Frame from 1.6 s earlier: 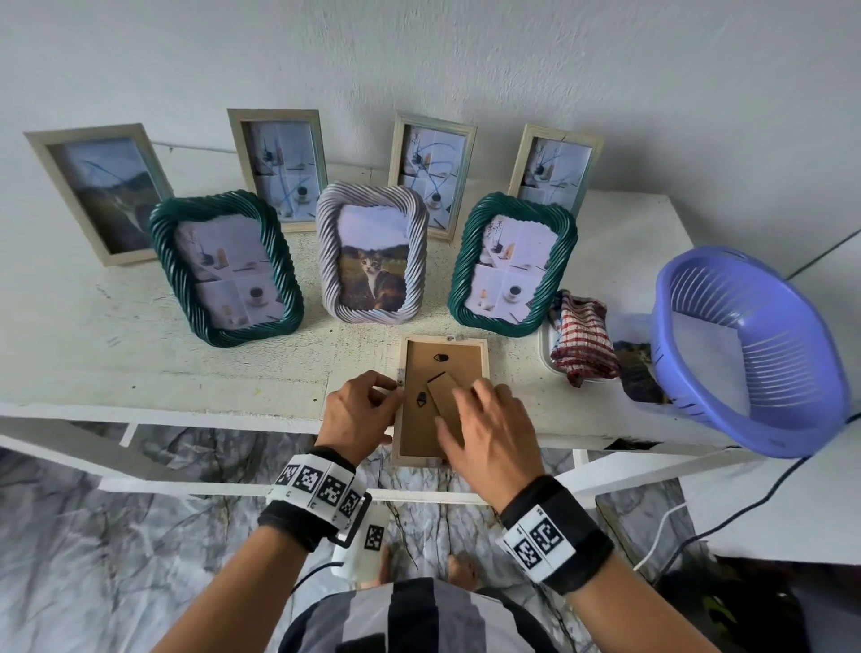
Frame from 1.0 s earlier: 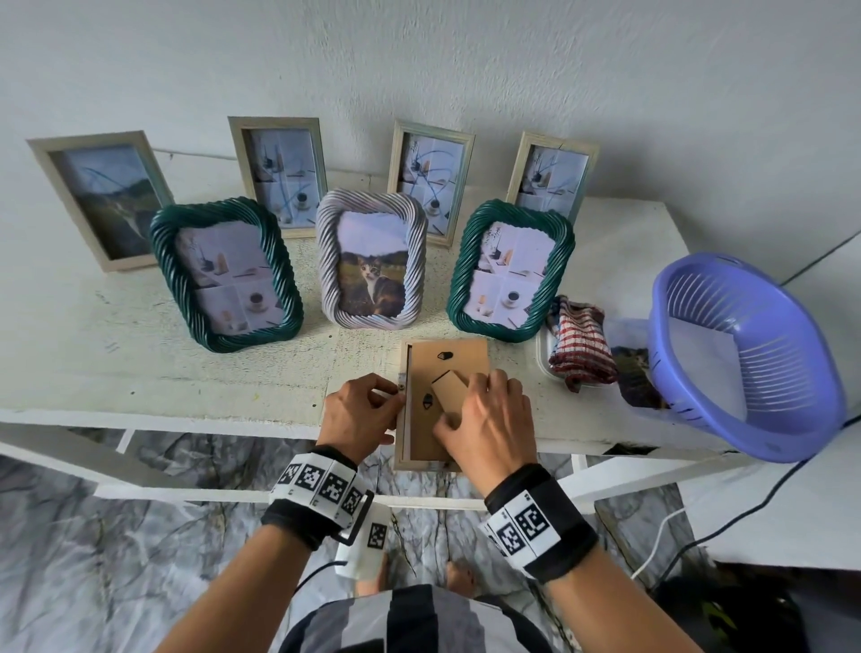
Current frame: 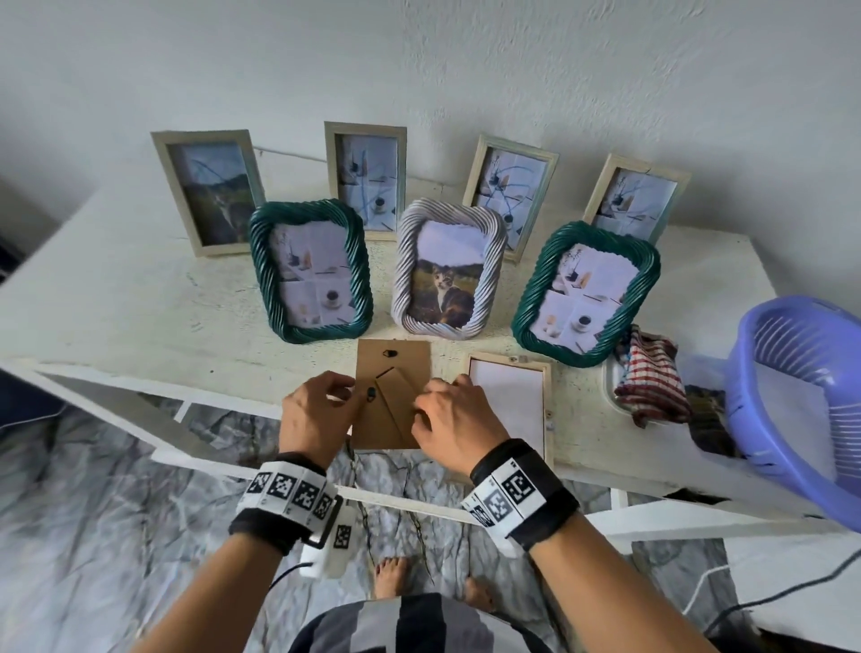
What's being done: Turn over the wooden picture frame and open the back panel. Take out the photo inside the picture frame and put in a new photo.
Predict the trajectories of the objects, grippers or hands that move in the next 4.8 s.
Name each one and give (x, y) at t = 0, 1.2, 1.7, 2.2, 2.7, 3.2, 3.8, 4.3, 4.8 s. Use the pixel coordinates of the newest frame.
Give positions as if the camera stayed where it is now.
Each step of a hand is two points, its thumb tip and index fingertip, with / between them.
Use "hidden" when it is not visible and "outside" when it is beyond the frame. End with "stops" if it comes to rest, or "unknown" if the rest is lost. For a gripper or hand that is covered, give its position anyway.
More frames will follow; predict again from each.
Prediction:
cat photo print: (509, 408) (498, 412) (522, 391) (565, 383) (672, 382) (736, 402) (714, 420) stops
purple plastic basket: (805, 408) (805, 408) (805, 408) (805, 408) outside outside outside outside (855, 413)
left hand: (362, 389)/(355, 388) (467, 401)/(463, 397) (505, 383)/(494, 376) (562, 386)/(548, 374) (639, 364)/(640, 369) (720, 380)/(706, 384) (743, 356)/(729, 377) (750, 382)/(738, 369) (752, 378)/(736, 365)
right hand: (418, 418)/(423, 419) (466, 460)/(510, 372) (491, 449)/(539, 353) (583, 401)/(577, 386) (752, 417)/(775, 395) outside/(839, 417) (841, 412)/(823, 405) (774, 388)/(794, 371) (802, 363)/(785, 350)

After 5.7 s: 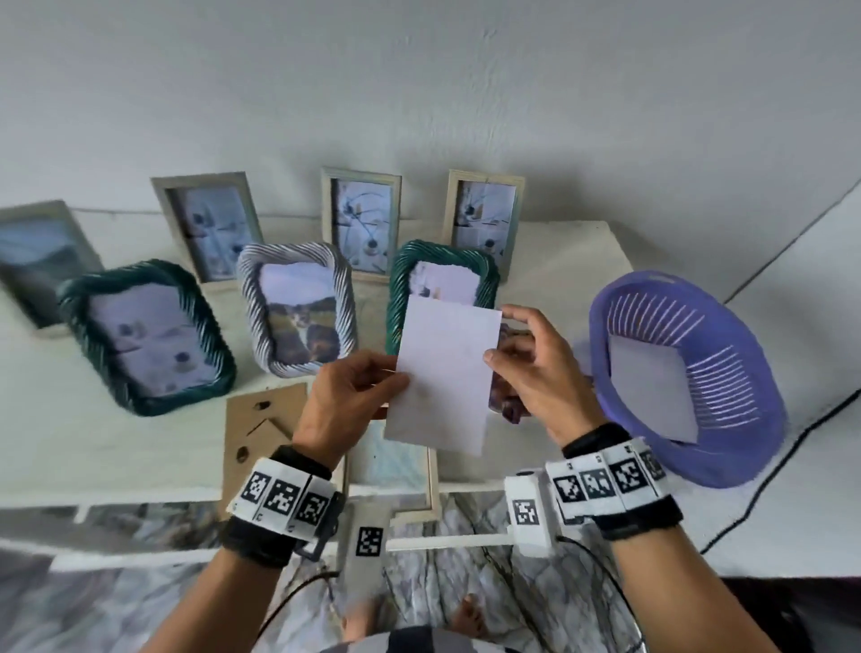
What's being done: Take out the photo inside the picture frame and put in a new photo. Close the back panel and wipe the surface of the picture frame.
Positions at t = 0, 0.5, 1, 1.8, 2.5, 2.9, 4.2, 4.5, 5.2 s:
light wooden picture frame: (393, 464) (393, 464) (393, 464) (393, 464) (393, 464) (393, 464) (381, 448) stops
brown back panel with stand: (262, 438) (262, 438) (262, 438) (274, 447) (310, 439) (405, 441) (388, 443) stops
still-life collage photo print: (443, 374) (362, 440) (358, 458) (291, 497) (291, 497) (291, 497) hidden hidden hidden
left hand: (401, 381)/(403, 373) (351, 442)/(342, 435) (346, 453)/(344, 416) (236, 456)/(236, 446) (244, 434)/(254, 430) (326, 442)/(328, 433) (345, 464)/(334, 436) (356, 463)/(350, 419) (358, 465)/(357, 428)
right hand: (486, 355)/(493, 316) (424, 414)/(423, 389) (413, 442)/(418, 408) (290, 437)/(290, 416) (334, 420)/(338, 394) (429, 433)/(430, 398) (405, 467)/(410, 433) (425, 441)/(430, 423) (422, 438)/(424, 430)

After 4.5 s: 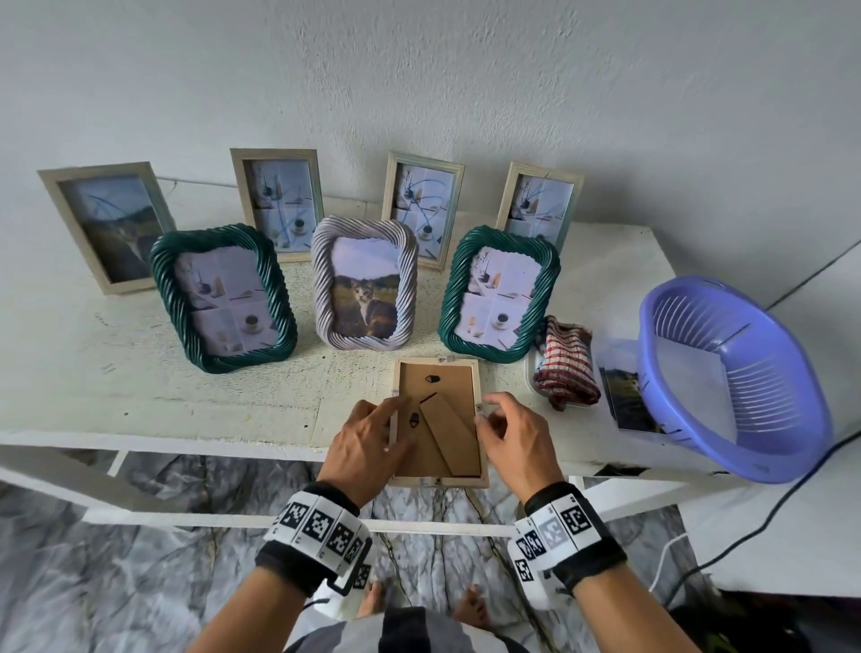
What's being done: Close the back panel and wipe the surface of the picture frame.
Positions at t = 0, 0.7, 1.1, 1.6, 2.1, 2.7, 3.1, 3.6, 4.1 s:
left hand: (412, 432)/(407, 391) (413, 435)/(412, 400) (413, 437)/(410, 403) (402, 406)/(394, 396) stops
right hand: (478, 418)/(483, 402) (474, 415)/(476, 407) (468, 409)/(483, 407) (458, 431)/(459, 400) (457, 432)/(459, 402) (449, 378)/(456, 349) (454, 382)/(455, 367) (456, 392)/(448, 370) (418, 485)/(451, 384)

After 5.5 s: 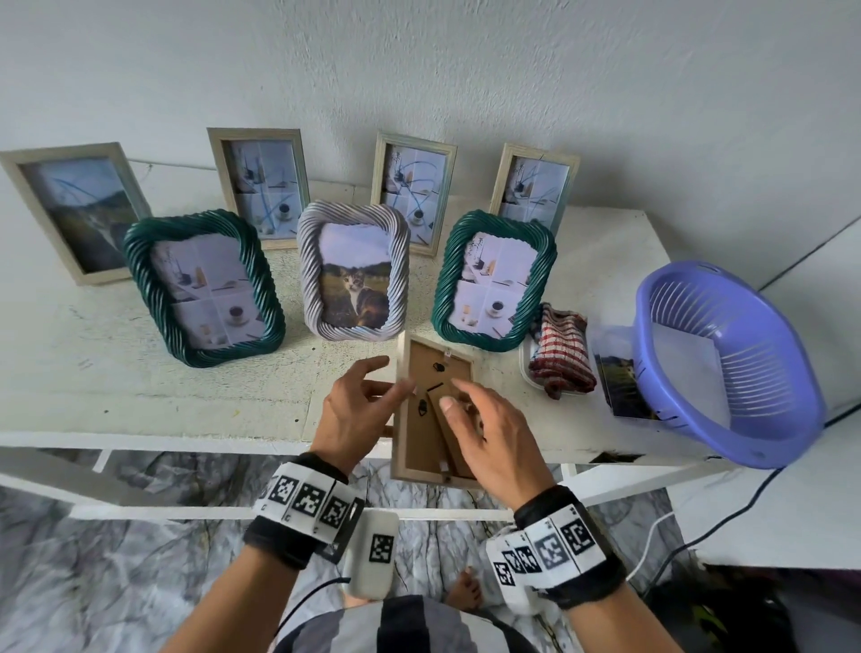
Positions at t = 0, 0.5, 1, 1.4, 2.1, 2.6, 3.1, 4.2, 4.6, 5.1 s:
light wooden picture frame: (437, 411) (493, 399) (433, 405) (417, 404) (415, 400) (417, 384) (409, 378) (409, 362) (407, 364) (416, 359)
still-life collage photo print: hidden (492, 399) (433, 403) (419, 404) (417, 400) (419, 371) (409, 367) (402, 366) (404, 355) (416, 346)
red and white checked cloth: (561, 350) (561, 350) (561, 350) (553, 353) (575, 329) (410, 364) (416, 380) (424, 320) (418, 355) (389, 407)
left hand: (408, 374)/(392, 358) (427, 383)/(434, 353) (388, 373)/(379, 329) (378, 373)/(375, 323) (370, 364)/(368, 321) (374, 350)/(374, 305) (354, 347)/(351, 297) (361, 332)/(356, 278) (354, 329)/(353, 280) (357, 325)/(360, 276)
right hand: (449, 403)/(450, 379) (525, 387)/(527, 352) (482, 396)/(475, 370) (537, 321)/(567, 320) (572, 313)/(582, 307) (413, 403)/(406, 366) (435, 411)/(427, 383) (433, 353)/(430, 326) (434, 389)/(424, 366) (410, 430)/(394, 428)

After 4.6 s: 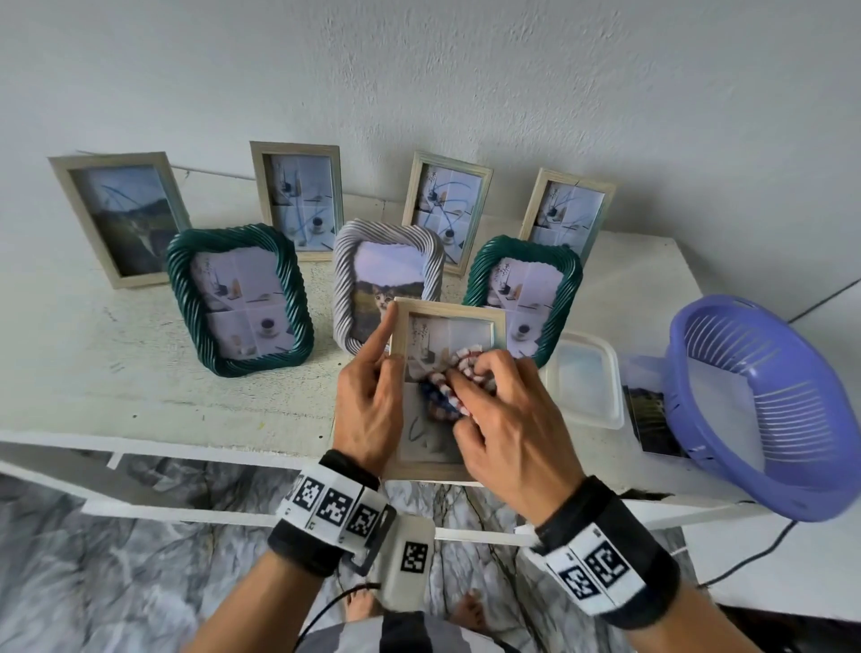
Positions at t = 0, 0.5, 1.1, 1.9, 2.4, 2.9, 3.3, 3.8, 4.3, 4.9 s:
light wooden picture frame: (441, 390) (451, 386) (431, 390) (448, 396) (449, 398) (459, 392) (459, 390) (461, 398) (489, 406) (473, 427)
still-life collage photo print: (439, 381) (451, 373) (431, 389) (442, 398) (449, 398) (459, 389) (460, 389) (462, 398) (490, 406) (508, 397)
red and white checked cloth: (455, 384) (423, 436) (477, 430) (461, 361) (492, 356) (501, 422) (623, 367) (580, 380) (592, 386) (592, 386)
left hand: (390, 352)/(391, 303) (393, 348)/(399, 299) (377, 352)/(378, 303) (396, 348)/(398, 303) (397, 354)/(401, 310) (407, 345)/(412, 299) (404, 346)/(409, 299) (409, 354)/(412, 306) (483, 374)/(450, 323) (502, 381)/(494, 366)
right hand: (469, 419)/(458, 393) (444, 461)/(426, 457) (495, 443)/(469, 438) (474, 378)/(451, 357) (513, 374)/(496, 347) (527, 444)/(505, 414) (632, 364)/(638, 340) (577, 366)/(595, 356) (550, 391)/(517, 383) (475, 440)/(481, 385)

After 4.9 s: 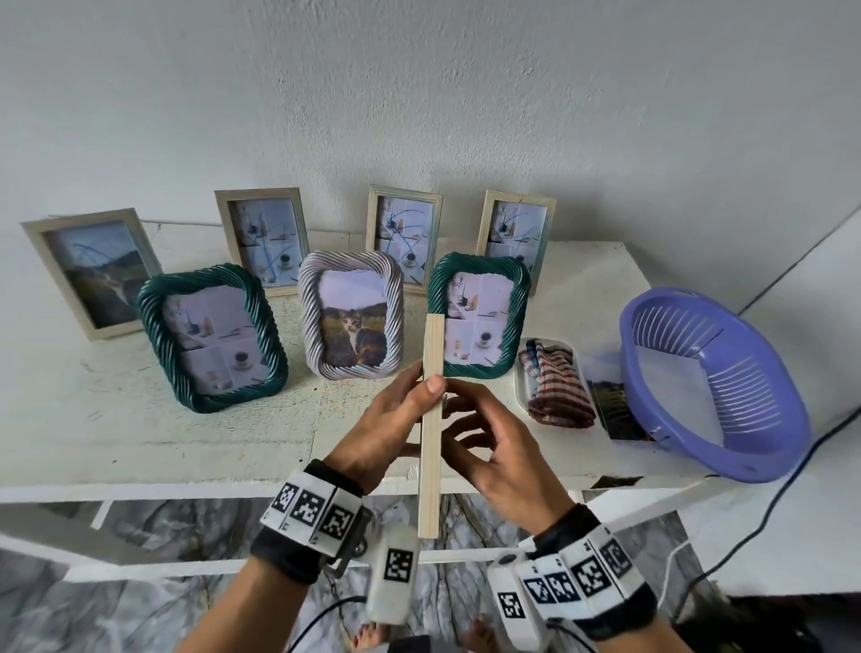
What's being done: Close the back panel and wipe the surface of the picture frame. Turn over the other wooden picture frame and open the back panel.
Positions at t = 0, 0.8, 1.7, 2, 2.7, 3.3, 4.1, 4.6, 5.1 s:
light wooden picture frame: (432, 424) (487, 378) (647, 210) (624, 248) (622, 265) stops
still-life collage photo print: (464, 394) (485, 375) (654, 203) (631, 241) (629, 258) hidden hidden hidden (590, 232)
light wooden picture frame: (515, 237) (515, 237) (515, 237) (515, 237) (515, 237) (515, 237) (549, 176) (538, 173) (432, 357)
left hand: (447, 376)/(451, 369) (455, 357)/(439, 287) (644, 133)/(634, 162) unknown
right hand: (435, 436)/(435, 385) (576, 317)/(506, 331) (708, 156)/(653, 199) (679, 197)/(651, 221) (666, 212)/(653, 231) (574, 180)/(576, 183) (592, 158)/(584, 185) (609, 103)/(586, 142) (492, 308)/(483, 287)

